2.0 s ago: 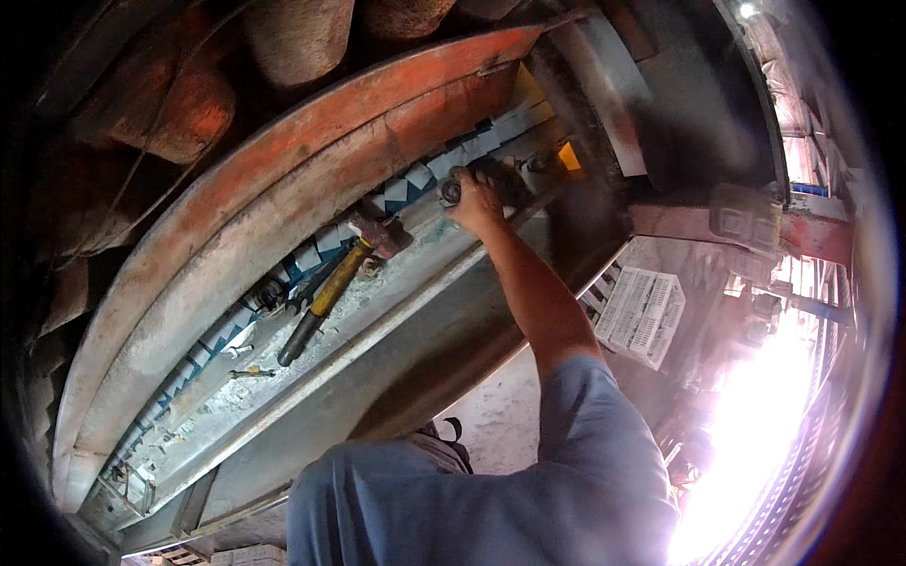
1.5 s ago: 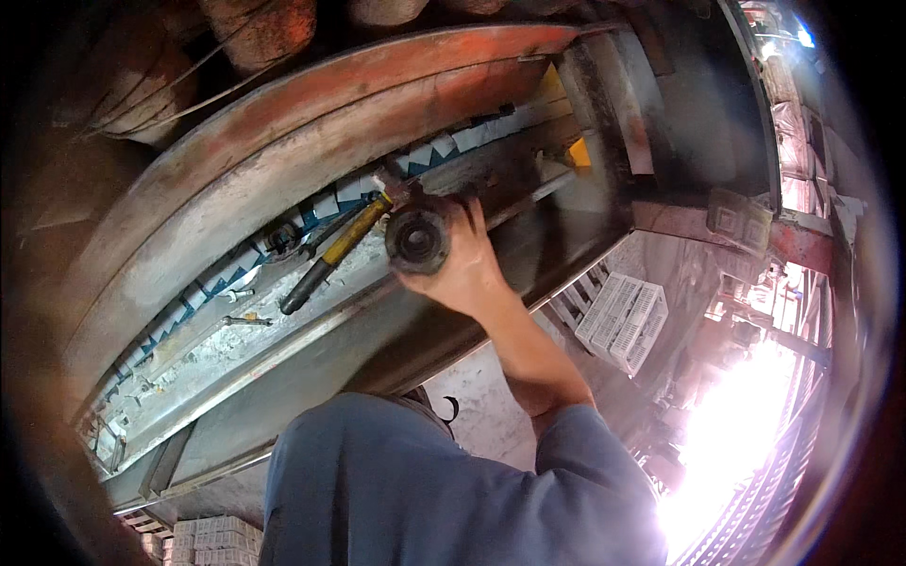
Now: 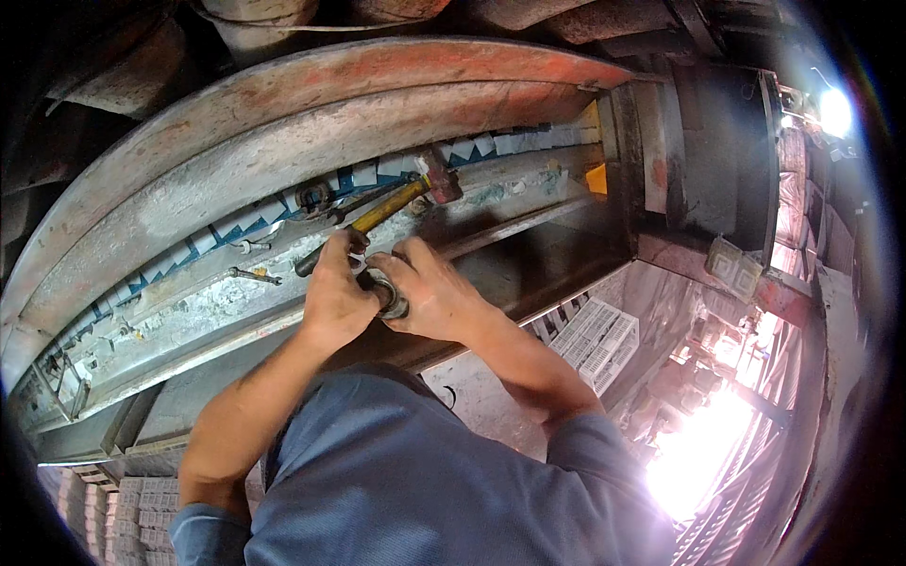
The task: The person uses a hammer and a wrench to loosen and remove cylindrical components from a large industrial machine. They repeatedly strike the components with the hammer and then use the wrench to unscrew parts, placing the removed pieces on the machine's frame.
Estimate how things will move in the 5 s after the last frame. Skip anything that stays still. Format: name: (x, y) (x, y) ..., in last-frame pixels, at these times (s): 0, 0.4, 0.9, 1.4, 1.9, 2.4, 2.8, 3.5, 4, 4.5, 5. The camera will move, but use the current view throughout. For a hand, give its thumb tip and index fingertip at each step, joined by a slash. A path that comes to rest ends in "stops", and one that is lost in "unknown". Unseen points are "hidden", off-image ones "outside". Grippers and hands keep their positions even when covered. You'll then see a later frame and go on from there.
round metal bearing housing: (384, 293) (382, 281) (393, 292) (403, 317) (384, 281) (379, 285) (373, 300) (308, 321) (176, 448) (130, 487) (130, 487)
left hand: (376, 284)/(360, 248) (377, 278)/(375, 250) (386, 280)/(372, 243) (378, 293)/(400, 232) (378, 279)/(366, 240) (360, 297)/(361, 261) (359, 306)/(364, 264) (331, 318)/(340, 275) (202, 444)/(199, 419) (228, 429)/(228, 427) (227, 408)/(216, 402)
right hand: (392, 317)/(377, 257) (387, 306)/(383, 239) (391, 305)/(390, 249) (395, 318)/(380, 271) (384, 303)/(375, 242) (386, 291)/(384, 248) (386, 292)/(376, 256) (367, 309)/(361, 260) (375, 274)/(368, 247) (385, 271)/(375, 250) (452, 286)/(450, 266)

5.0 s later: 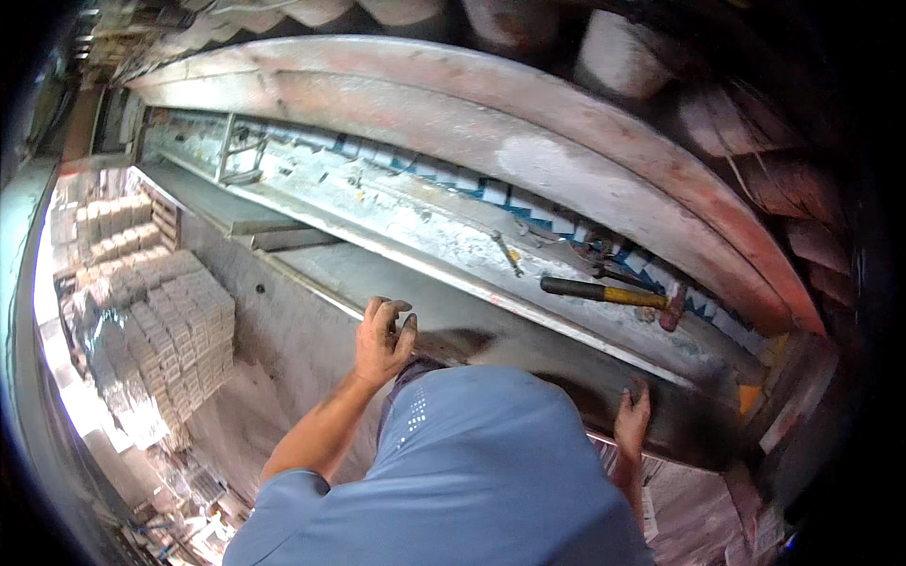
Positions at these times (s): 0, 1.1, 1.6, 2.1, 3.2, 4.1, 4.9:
small open-end steel wrench: (507, 253) (507, 253) (507, 253) (506, 249) (486, 354) (482, 325) (480, 321)
left hand: (410, 321)/(406, 308) (373, 263)/(364, 257) (387, 285)/(376, 276) (389, 294)/(378, 291) (255, 229)/(252, 217) (260, 226)/(260, 214) (263, 222)/(263, 219)
right hand: (625, 391)/(634, 377) (621, 409)/(630, 407) (646, 376)/(654, 369) (513, 270)/(521, 261) (482, 366)/(498, 363) (483, 337)/(497, 347) (483, 335)/(495, 343)

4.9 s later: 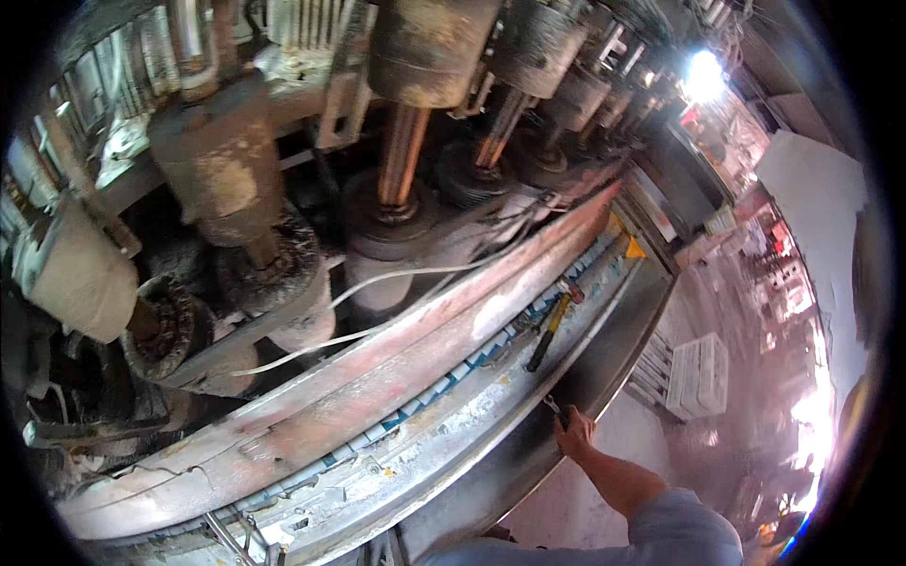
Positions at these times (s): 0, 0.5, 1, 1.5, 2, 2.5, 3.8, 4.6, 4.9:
small open-end steel wrench: (556, 410) (557, 409) (555, 407) (564, 327) (526, 0) hidden (526, 20) outside outside
left hand: (368, 563)/(355, 565) outside/(356, 565) outside (380, 481)/(353, 461) (507, 76)/(388, 0) (491, 69)/(400, 28) (492, 71)/(408, 24) (504, 74)/(409, 19) (495, 82)/(408, 25)
right hand: (557, 419)/(566, 413) (556, 420)/(563, 413) (557, 421)/(563, 415) (571, 355)/(574, 345) (603, 55)/(587, 23) (579, 58)/(586, 55) (554, 49)/(552, 29) (538, 5)/outside (523, 9)/outside

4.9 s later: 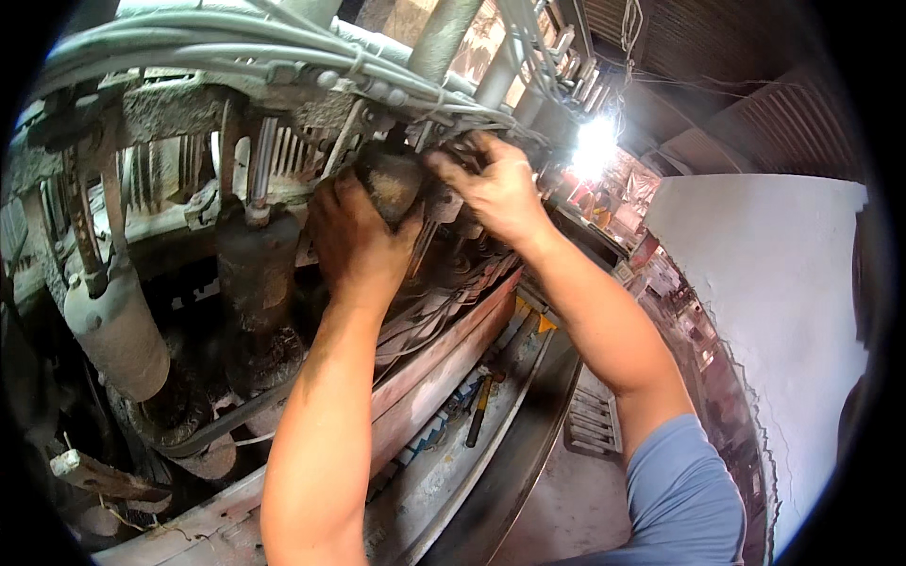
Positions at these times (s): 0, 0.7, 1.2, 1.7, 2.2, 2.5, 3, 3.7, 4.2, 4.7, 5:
small open-end steel wrench: (450, 150) (454, 158) (444, 153) (418, 147) hidden hidden hidden (427, 145) (422, 145) (417, 145) (442, 155)
left hand: (415, 213)/(357, 172) (422, 265)/(354, 212) outside/(360, 557) (375, 562)/(361, 560) (376, 558)/(361, 550) (383, 563)/(366, 557) outside outside/(373, 557) (383, 560)/(373, 555) stops
right hand: (436, 164)/(440, 147) (434, 172)/(433, 152) (463, 181)/(461, 164) (451, 178)/(452, 178) (439, 180)/(445, 176) (438, 177)/(441, 177) (437, 169)/(450, 161) (457, 164)/(449, 143) (445, 180)/(451, 177) (449, 175)/(434, 151) (466, 182)/(467, 167)

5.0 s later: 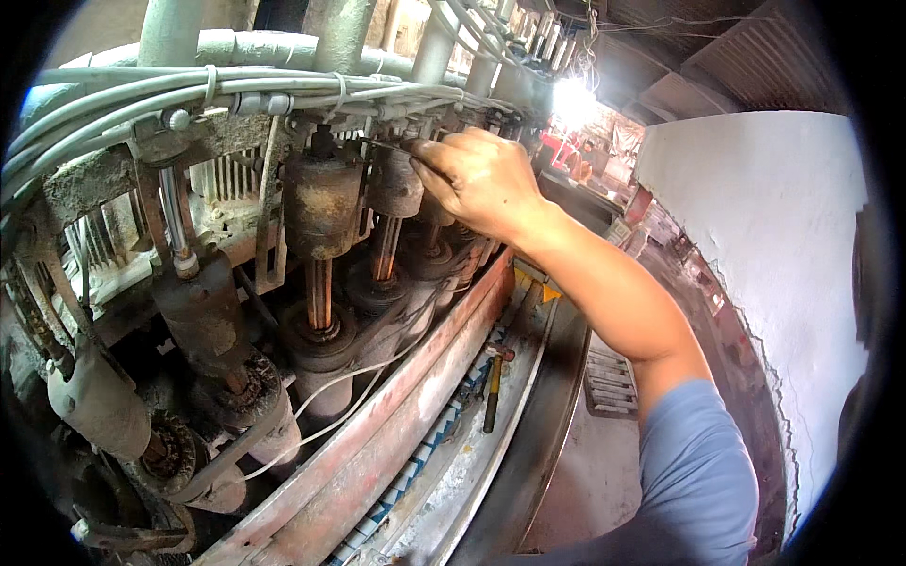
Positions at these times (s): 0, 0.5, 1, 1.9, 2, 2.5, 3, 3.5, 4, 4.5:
small open-end steel wrench: (389, 146) (384, 152) (377, 161) (309, 158) (312, 162) (313, 164) (314, 166) (334, 158) (371, 148) (373, 145)
left hand: (415, 559)/(399, 556) (414, 558)/(402, 555) (412, 559)/(402, 557) (419, 564)/(412, 557) (420, 560)/(410, 554) outside/(412, 561) (402, 553)/(392, 539) (411, 549)/(402, 543) (431, 541)/(425, 537) (416, 550)/(410, 545)
right hand: (420, 169)/(419, 153) (390, 175)/(391, 168) (429, 181)/(418, 156) (368, 190)/(364, 178) (369, 192)/(362, 180) (348, 218)/(351, 207) (357, 223)/(382, 223) (408, 239)/(417, 229) (416, 128)/(428, 175) (216, 215)/(270, 226)

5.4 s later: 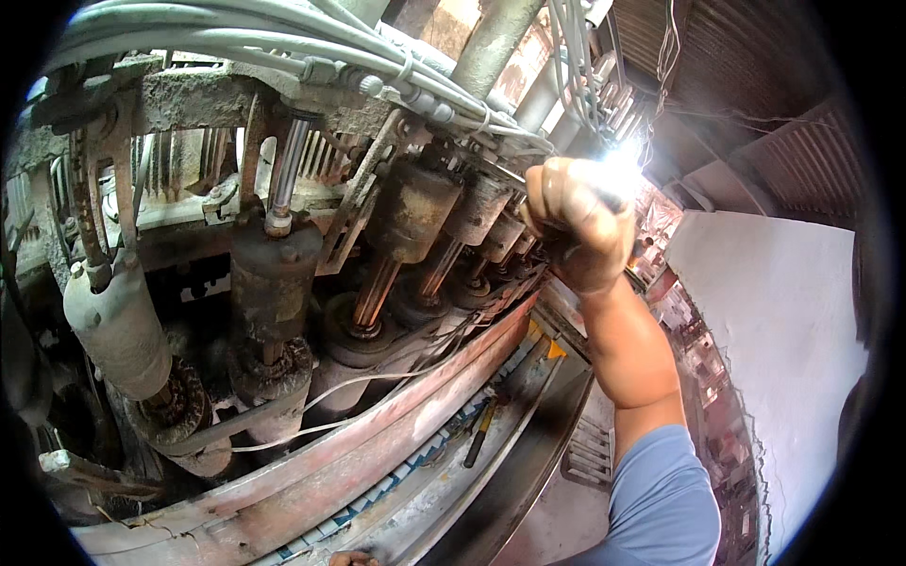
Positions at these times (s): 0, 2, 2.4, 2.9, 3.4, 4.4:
small open-end steel wrench: (498, 170) (528, 476) (539, 487) (518, 481) (527, 464) (527, 473)
right hand: (545, 193)/(557, 225) (505, 490)/(517, 498) (501, 489)/(507, 492) (496, 482)/(492, 477) (508, 481)/(502, 475) (505, 481)/(509, 483)

